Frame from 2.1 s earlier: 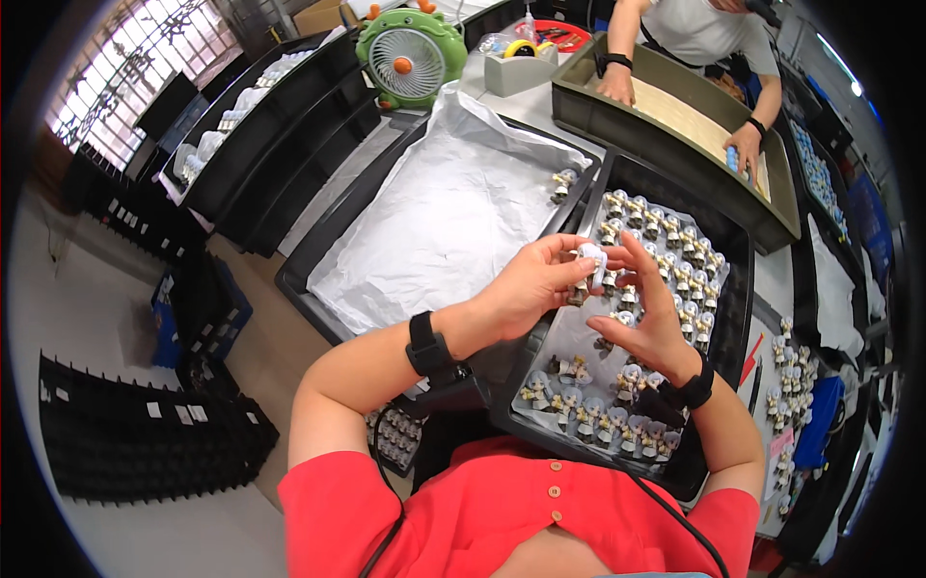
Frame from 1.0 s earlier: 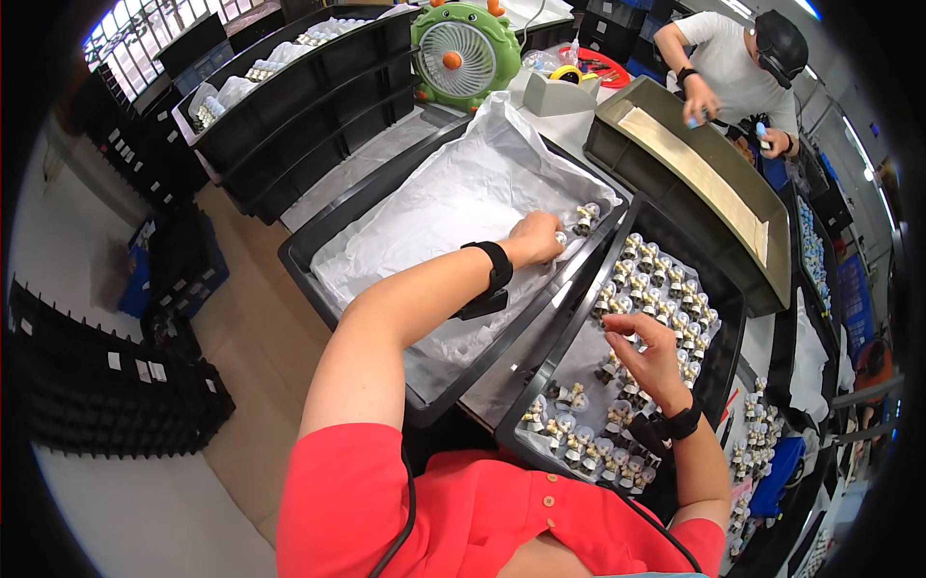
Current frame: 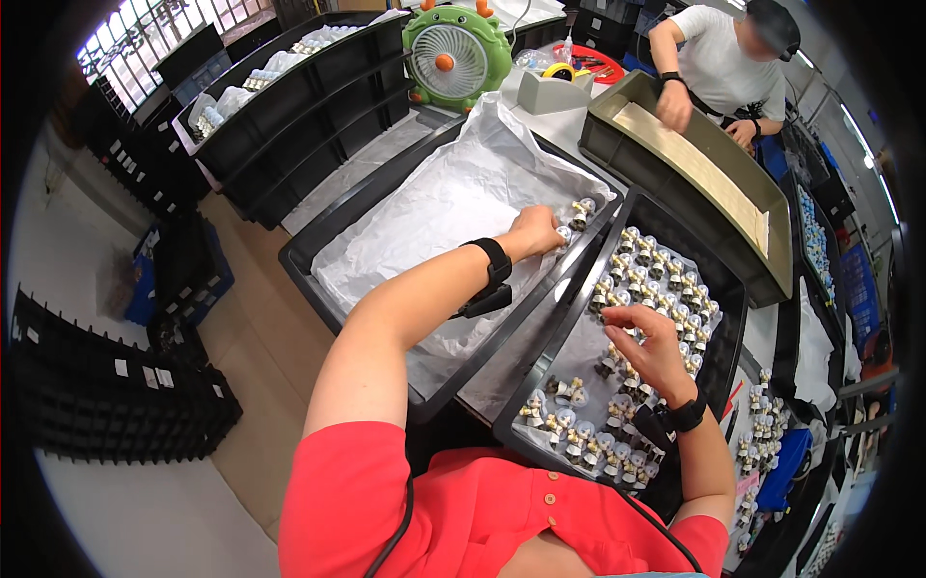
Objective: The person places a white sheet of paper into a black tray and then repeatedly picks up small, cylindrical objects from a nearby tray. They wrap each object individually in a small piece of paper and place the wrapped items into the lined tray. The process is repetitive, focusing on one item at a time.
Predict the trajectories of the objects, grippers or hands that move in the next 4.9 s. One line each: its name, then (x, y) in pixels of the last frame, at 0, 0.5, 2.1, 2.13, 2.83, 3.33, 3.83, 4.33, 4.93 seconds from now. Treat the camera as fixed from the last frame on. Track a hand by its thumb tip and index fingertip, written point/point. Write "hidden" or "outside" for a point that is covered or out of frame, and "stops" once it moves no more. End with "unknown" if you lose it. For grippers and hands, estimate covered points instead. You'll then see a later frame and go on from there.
white paper liner sheet: (441, 214) (441, 214) (460, 249) (461, 248) (461, 258) (450, 254) (445, 244) (441, 246) (443, 252)
small white and gold figurine: (561, 238) (533, 245) stops
left hand: (563, 246)/(551, 233) (535, 243)/(527, 225) (369, 255)/(364, 244) (382, 250)/(377, 237) (364, 303)/(356, 265) (339, 287)/(343, 282) (335, 278)/(333, 269) (306, 270)/(305, 264) (296, 261)/(301, 252)
right hand: (611, 330)/(608, 313) (618, 320)/(616, 302) (590, 208)/(580, 195) (591, 211)/(581, 195) (585, 215)/(581, 200) (516, 293)/(521, 259) (487, 340)/(488, 337) (464, 353)/(465, 352) (480, 289)/(482, 286)

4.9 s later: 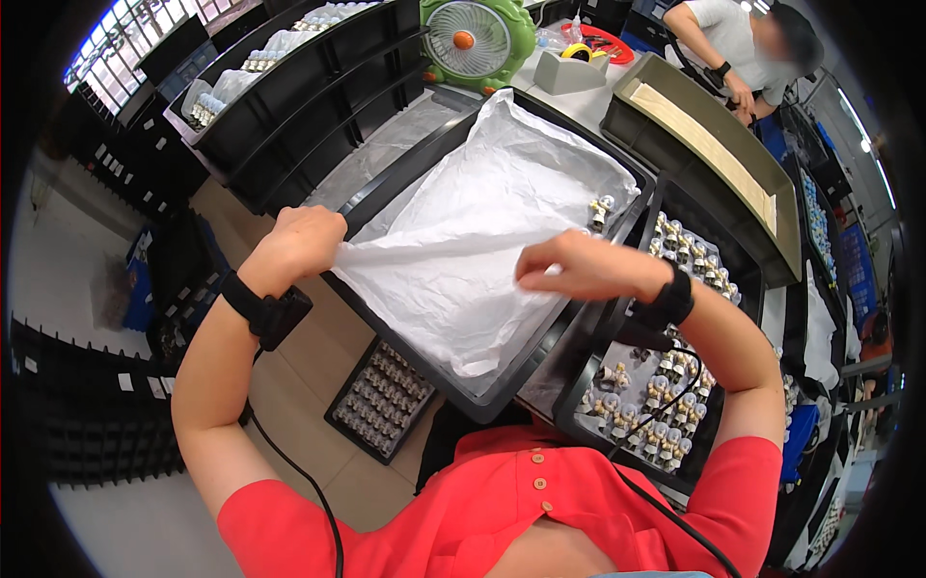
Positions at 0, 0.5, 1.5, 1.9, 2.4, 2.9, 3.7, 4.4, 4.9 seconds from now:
white paper liner sheet: (477, 238) (491, 246) (493, 245) (496, 247) (498, 247) (500, 249) (489, 247) stops
left hand: (321, 255)/(326, 245) (470, 221)/(480, 205) (415, 284)/(389, 266) (417, 296)/(374, 279) (368, 292)/(376, 278) (416, 312)/(380, 295) (383, 287)/(405, 277) (356, 257)/(379, 254) (417, 307)/(421, 283)
right hand: (532, 279)/(530, 275) (605, 212)/(606, 197) (620, 191)/(615, 177) (625, 194)/(619, 177) (624, 195)/(619, 179) (624, 188)/(624, 183) (515, 147)/(509, 140) (531, 126)/(519, 121) (606, 198)/(613, 178)

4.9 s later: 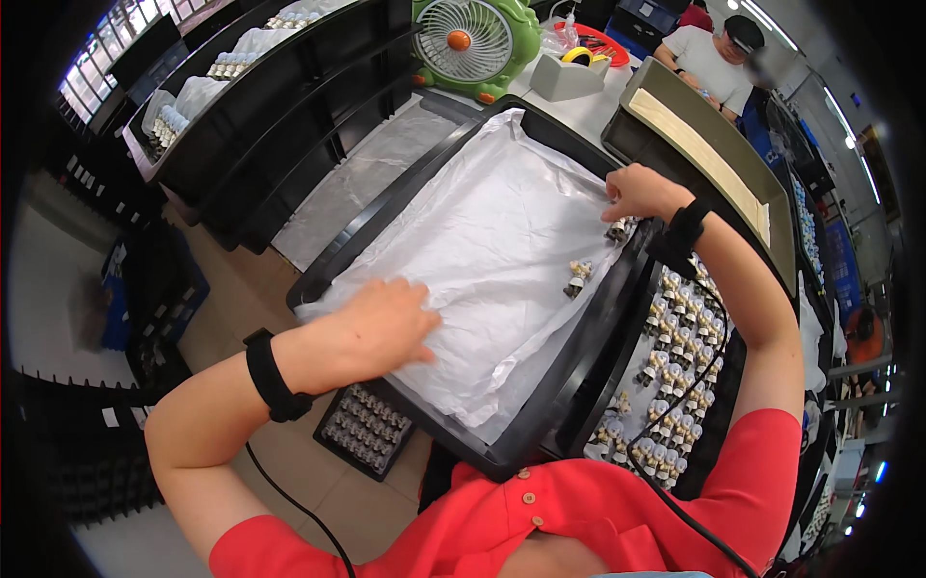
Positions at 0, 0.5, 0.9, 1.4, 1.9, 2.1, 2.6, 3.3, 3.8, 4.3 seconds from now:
white paper liner sheet: (485, 267) (479, 273) (479, 274) (482, 281) (479, 279) (485, 242) stops
small white and gold figurine: (577, 277) (577, 277) (577, 277) (574, 280) (587, 283) (587, 283) (567, 274) (596, 241) (603, 251) (603, 251)
left hand: (419, 354)/(421, 325) (459, 412)/(442, 392) (444, 407)/(437, 398) (460, 407)/(446, 395) (465, 394)/(457, 377) (526, 327)/(531, 313) (576, 271)/(563, 260) (594, 247)/(584, 227) (607, 249)/(584, 218) (692, 379)/(699, 353)
right hand: (609, 218)/(615, 196) (617, 241)/(618, 211) (618, 242)/(619, 207) (574, 292)/(585, 259) (623, 216)/(628, 198) (675, 276)/(675, 253) (705, 367)/(706, 345) (681, 361)/(679, 343) (665, 360)/(673, 330) (640, 373)/(645, 329)

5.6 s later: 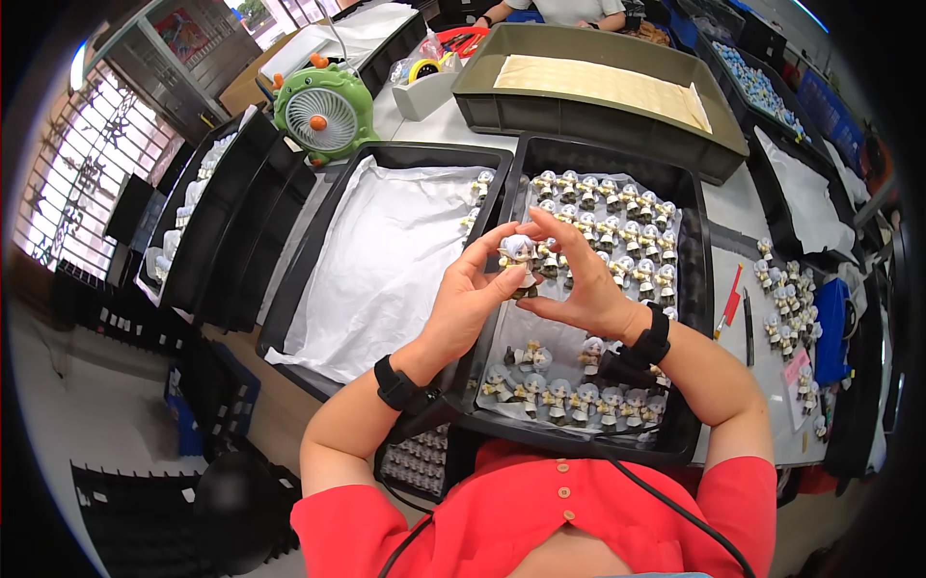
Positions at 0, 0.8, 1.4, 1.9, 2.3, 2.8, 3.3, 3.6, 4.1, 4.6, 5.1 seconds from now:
small white and gold figurine: (519, 264) (522, 270) (426, 207) (449, 219) (453, 224) stops
small white and gold figurine: hidden hidden hidden (568, 270) (568, 270) (568, 270) (550, 231) (532, 262) (526, 260) (534, 257) (526, 258)
left hand: (521, 268)/(519, 223) (504, 246)/(549, 244) (446, 186)/(458, 171) (464, 216)/(451, 201) (460, 219)/(455, 203) (448, 202)/(443, 189) (530, 260)/(536, 224) (530, 266)/(526, 216) (530, 265)/(522, 219) (514, 248)/(531, 239) (510, 242)/(535, 225)
right hand: (526, 303)/(533, 208) (524, 322)/(540, 207) (540, 281)/(550, 198) (552, 249)/(545, 212) (557, 238)/(550, 209) (561, 251)/(556, 231) (570, 281)/(557, 226) (542, 292)/(534, 205) (532, 298)/(545, 199) (532, 301)/(560, 195) (528, 303)/(548, 193)

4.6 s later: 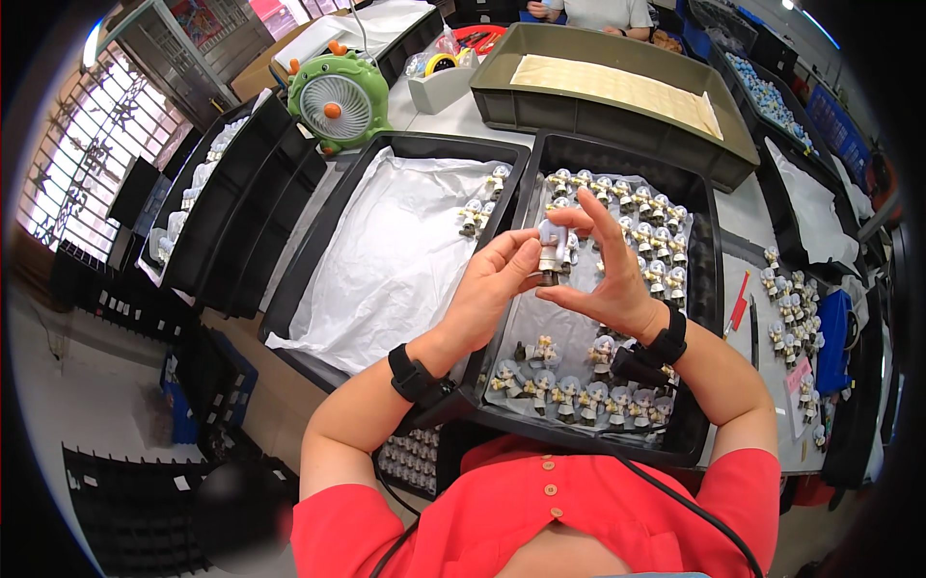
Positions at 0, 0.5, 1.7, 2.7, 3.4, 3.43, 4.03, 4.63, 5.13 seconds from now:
small white and gold figurine: (551, 250) (544, 251) (548, 249) (433, 205) (448, 213) stops
small white and gold figurine: (557, 257) (557, 257) (557, 257) (557, 257) (565, 251) (564, 247) (549, 247) (541, 254) (542, 245)
left hand: (530, 242)/(546, 234) (527, 235)/(551, 220) (541, 267)/(538, 223) (443, 207)/(429, 194) (454, 183)/(438, 160) (461, 179)/(446, 153) (542, 263)/(535, 204) (541, 270)/(544, 227) (538, 265)/(528, 218)
right hand: (545, 296)/(579, 189) (541, 298)/(566, 188) (547, 280)/(555, 216) (570, 229)/(565, 214) (566, 268)/(553, 217) (565, 265)/(552, 212) (548, 277)/(547, 205) (553, 287)/(547, 212) (552, 285)/(548, 203)

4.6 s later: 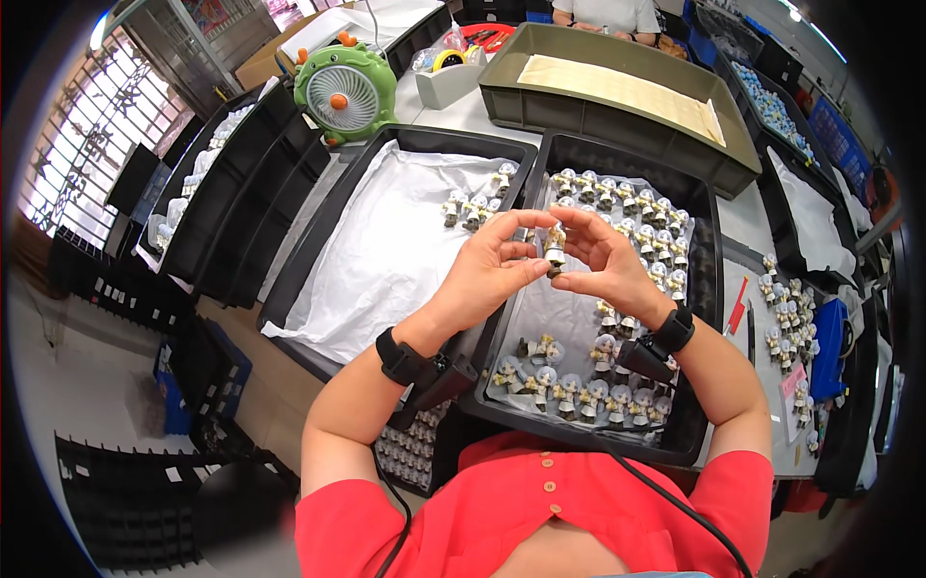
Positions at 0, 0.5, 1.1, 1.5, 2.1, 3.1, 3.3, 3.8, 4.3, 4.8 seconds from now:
small white and gold figurine: (554, 249) (548, 239) (549, 242) (555, 247) (552, 258) (541, 233) (467, 169) (431, 203) stops
small white and gold figurine: hidden hidden hidden hidden hidden hidden hidden hidden (606, 284) (576, 269)
left hand: (547, 267)/(551, 224) (545, 261)/(536, 215) (555, 262)/(537, 214) (549, 249)/(542, 219) (534, 228)/(570, 235) (520, 214)/(547, 215) (470, 165)/(457, 163) (435, 198)/(426, 197) (433, 191)/(420, 183) (528, 228)/(531, 197)
right hand: (558, 284)/(553, 210) (557, 282)/(555, 201) (552, 280)/(574, 191) (547, 288)/(590, 191) (543, 303)/(571, 197) (556, 270)/(559, 208) (570, 242)/(571, 201) (573, 227)/(574, 197) (603, 318)/(603, 283) (582, 293)/(559, 233)

